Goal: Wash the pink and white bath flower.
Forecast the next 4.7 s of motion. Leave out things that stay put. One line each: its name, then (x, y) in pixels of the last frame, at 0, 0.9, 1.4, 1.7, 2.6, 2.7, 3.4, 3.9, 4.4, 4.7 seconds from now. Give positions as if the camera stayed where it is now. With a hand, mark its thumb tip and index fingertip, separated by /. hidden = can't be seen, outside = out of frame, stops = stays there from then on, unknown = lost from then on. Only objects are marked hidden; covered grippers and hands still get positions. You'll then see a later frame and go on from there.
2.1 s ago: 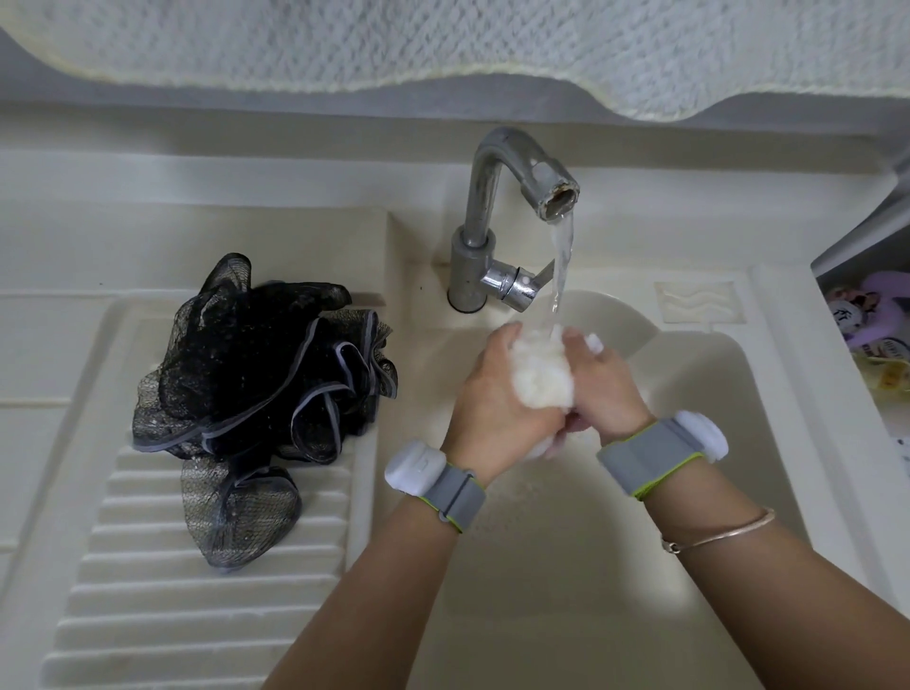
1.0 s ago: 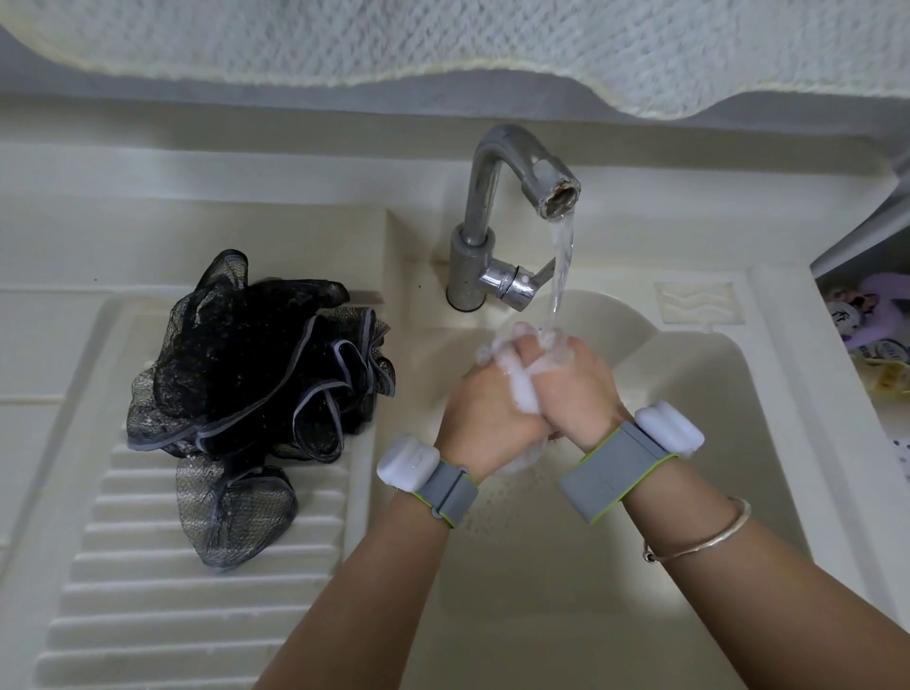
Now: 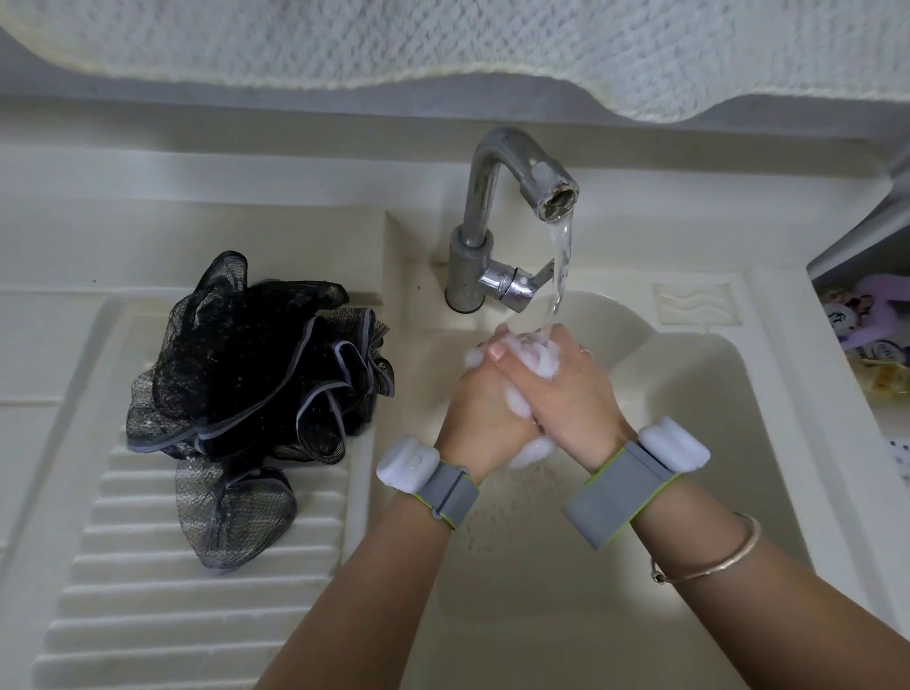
pink and white bath flower: (525, 384) (543, 374) (530, 384) (533, 381) (520, 387) (526, 388) (546, 380) (537, 369) (533, 386) (529, 376)
left hand: (558, 400)/(544, 351) (560, 411)/(540, 348) (565, 407)/(549, 351) (553, 394)/(535, 352) (548, 393)/(522, 361) (546, 399)/(526, 358) (579, 406)/(528, 314) (579, 388)/(538, 347) (544, 408)/(550, 352) (545, 398)/(540, 341)
right hand: (486, 343)/(507, 349) (549, 320)/(541, 325) (502, 338)/(525, 348) (509, 354)/(516, 338) (512, 369)/(502, 348) (513, 355)/(503, 351) (548, 338)/(536, 339) (495, 380)/(516, 306) (505, 332)/(526, 340) (511, 328)/(519, 354)

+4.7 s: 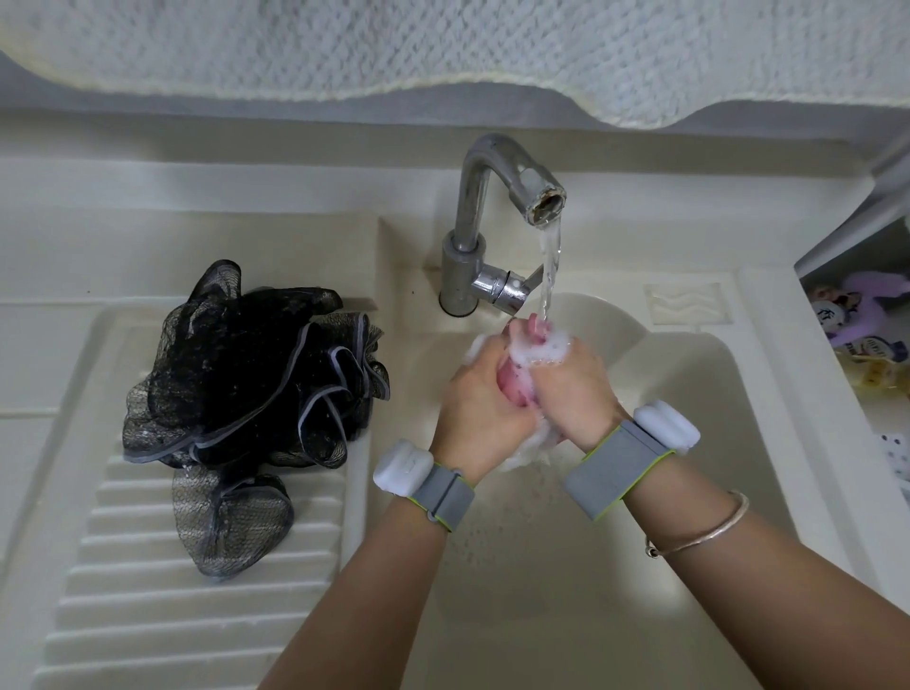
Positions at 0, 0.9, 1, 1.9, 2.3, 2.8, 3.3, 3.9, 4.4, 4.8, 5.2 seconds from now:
pink and white bath flower: (523, 378) (524, 385) (521, 392) (531, 389) (531, 379) (532, 379) (522, 388) (528, 371) (507, 378) (502, 383) (515, 387)
left hand: (539, 400)/(533, 344) (548, 402)/(529, 359) (551, 405)/(527, 353) (556, 404)/(536, 370) (543, 421)/(536, 388) (566, 413)/(533, 370) (551, 405)/(521, 384) (561, 399)/(526, 350) (537, 392)/(511, 363) (534, 400)/(524, 381) (559, 409)/(528, 356)
right hand: (505, 331)/(513, 356) (485, 349)/(511, 348) (489, 342)/(511, 356) (518, 348)/(517, 320) (491, 364)/(509, 346) (515, 350)/(516, 378) (506, 345)/(507, 372) (529, 321)/(519, 349) (479, 356)/(486, 356) (475, 331)/(497, 342) (515, 320)/(509, 351)

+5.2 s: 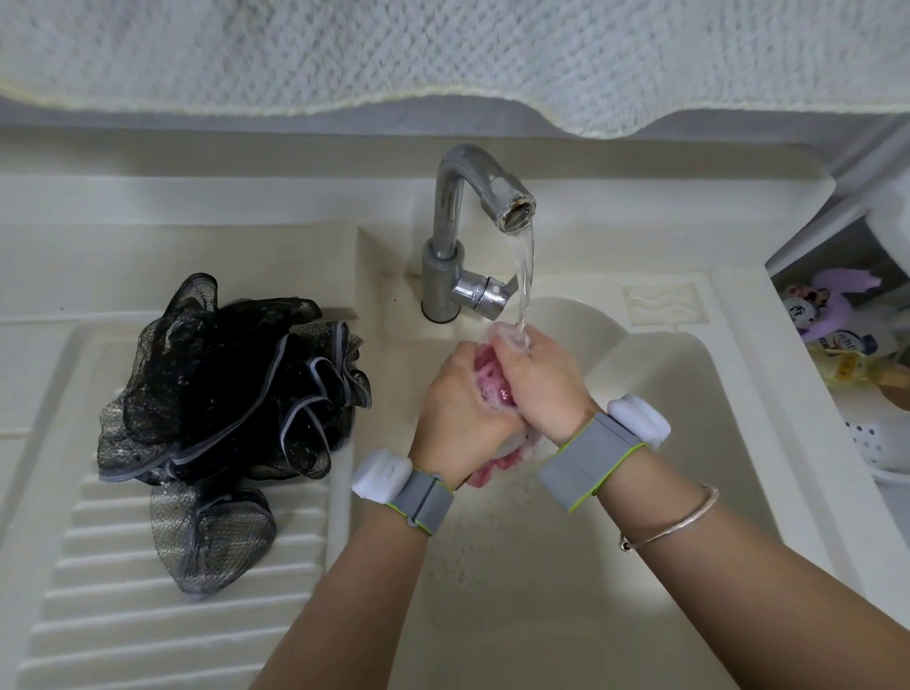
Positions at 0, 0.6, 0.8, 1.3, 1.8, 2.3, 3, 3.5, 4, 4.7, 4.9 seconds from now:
pink and white bath flower: (496, 391) (506, 380) (496, 375) (504, 385) (515, 366) (507, 375) (537, 388) (544, 399) (511, 383) (512, 379) (520, 366)
left hand: (540, 411)/(507, 360) (522, 409)/(495, 356) (516, 386)/(493, 367) (531, 410)/(505, 342) (533, 406)/(506, 356) (532, 421)/(526, 376) (547, 421)/(531, 383) (545, 414)/(540, 380) (521, 412)/(504, 368) (532, 415)/(491, 327) (549, 416)/(506, 327)
right hand: (494, 324)/(490, 356) (523, 334)/(518, 304) (461, 380)/(476, 364) (498, 321)/(496, 344) (527, 323)/(518, 313) (464, 346)/(489, 349) (507, 333)/(518, 346) (484, 338)/(494, 344) (490, 326)/(485, 327) (527, 309)/(520, 344) (539, 310)/(515, 338)

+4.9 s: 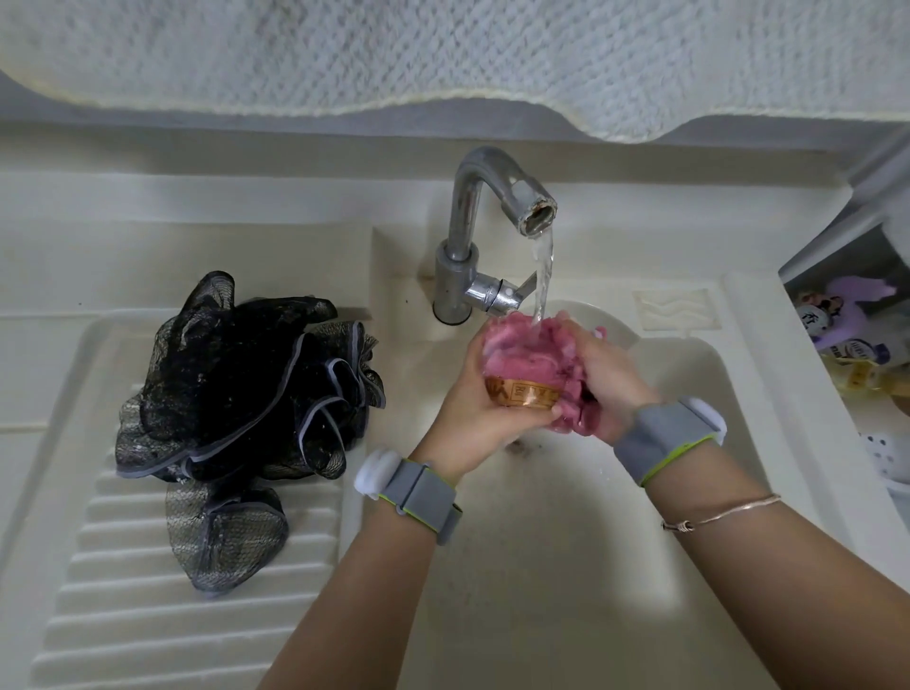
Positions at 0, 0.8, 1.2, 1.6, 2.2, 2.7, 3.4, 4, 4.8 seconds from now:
pink and white bath flower: (533, 370) (513, 396) (521, 400) (521, 396) (523, 381) (520, 391) (532, 376) (513, 379) (513, 388)
left hand: (563, 420)/(520, 330) (529, 408)/(524, 397) (540, 408)/(513, 365) (556, 415)/(525, 361) (545, 409)/(512, 357) (542, 423)/(519, 378) (551, 415)/(515, 306) (522, 410)/(518, 388) (534, 427)/(531, 348)
right hand: (553, 314)/(529, 341) (481, 353)/(493, 362) (495, 353)/(499, 360) (507, 342)/(504, 351) (506, 338)/(514, 312) (507, 327)/(509, 356) (549, 319)/(557, 344) (475, 351)/(508, 343) (496, 349)/(506, 376)

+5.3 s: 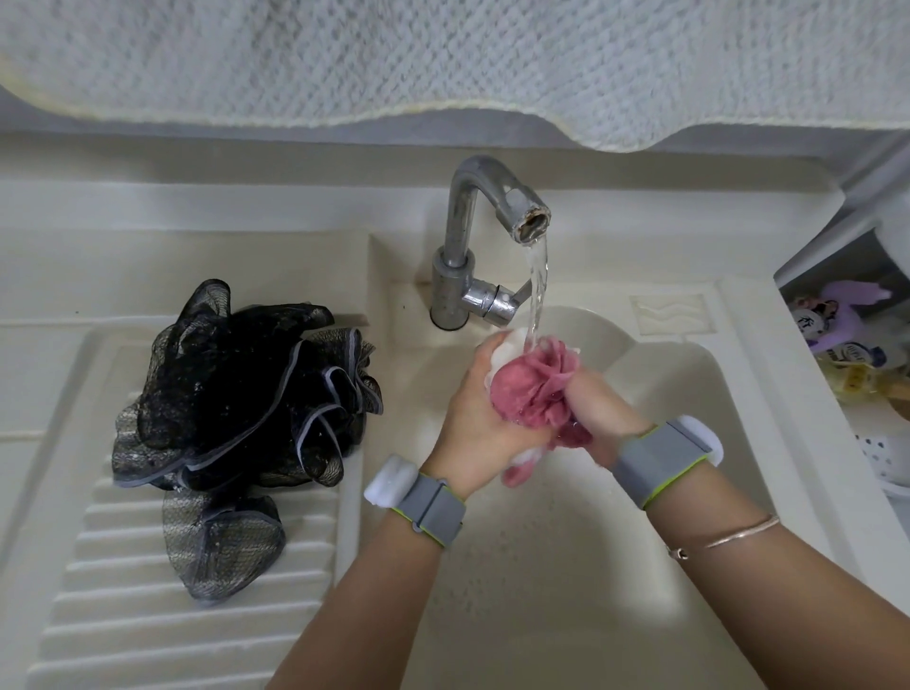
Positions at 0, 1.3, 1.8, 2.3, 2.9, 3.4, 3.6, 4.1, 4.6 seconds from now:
pink and white bath flower: (535, 390) (514, 385) (519, 343) (529, 347) (547, 377) (523, 403) (513, 393) stops
left hand: (564, 432)/(528, 338) (534, 370)/(533, 360) (495, 331)/(522, 335) (507, 320)/(531, 329) (552, 375)/(526, 329) (534, 429)/(507, 366) (540, 395)/(519, 361) (547, 423)/(497, 337) (547, 427)/(522, 373)
right hand: (527, 359)/(512, 365) (523, 344)/(524, 364) (523, 322)/(523, 326) (533, 324)/(531, 316) (521, 339)/(518, 349) (515, 359)/(504, 331) (463, 375)/(481, 361) (500, 334)/(495, 366) (523, 349)/(516, 351)

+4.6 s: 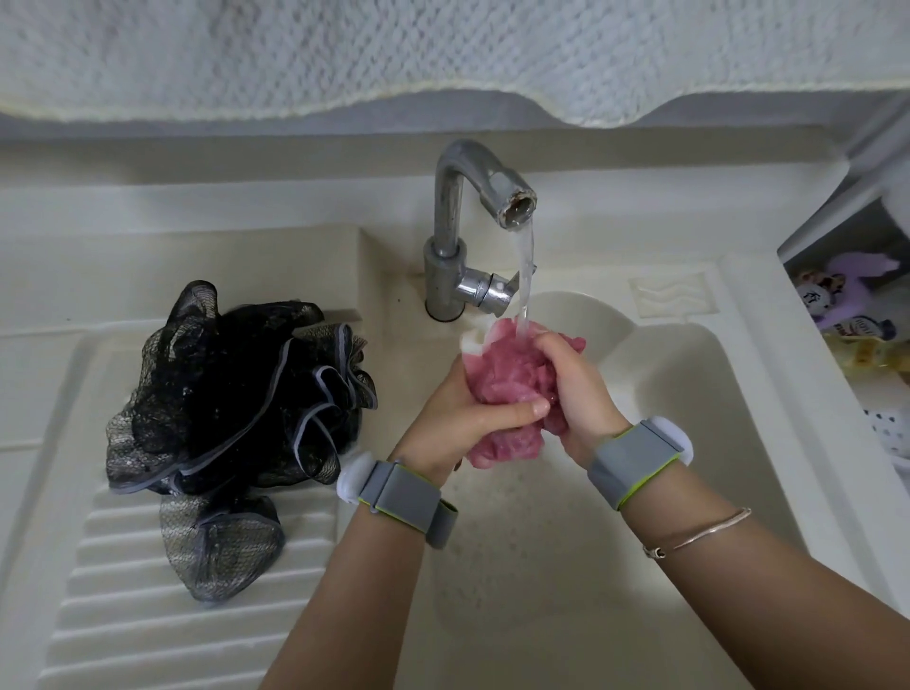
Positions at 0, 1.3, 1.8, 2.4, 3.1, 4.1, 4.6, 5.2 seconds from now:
pink and white bath flower: (512, 384) (517, 373) (502, 386) (516, 389) (487, 380) (531, 388) (511, 393) (522, 405)
left hand: (544, 416)/(519, 362) (547, 409)/(530, 375) (519, 424)/(514, 414) (528, 414)/(514, 366) (501, 392)/(508, 422) (559, 427)/(531, 356) (524, 384)/(525, 389) (550, 405)/(523, 362)
right hand: (517, 338)/(511, 340) (512, 316)/(515, 329) (450, 375)/(476, 346) (509, 323)/(504, 353) (450, 405)/(454, 326) (528, 336)/(509, 354) (459, 366)/(491, 354) (515, 330)/(504, 368)

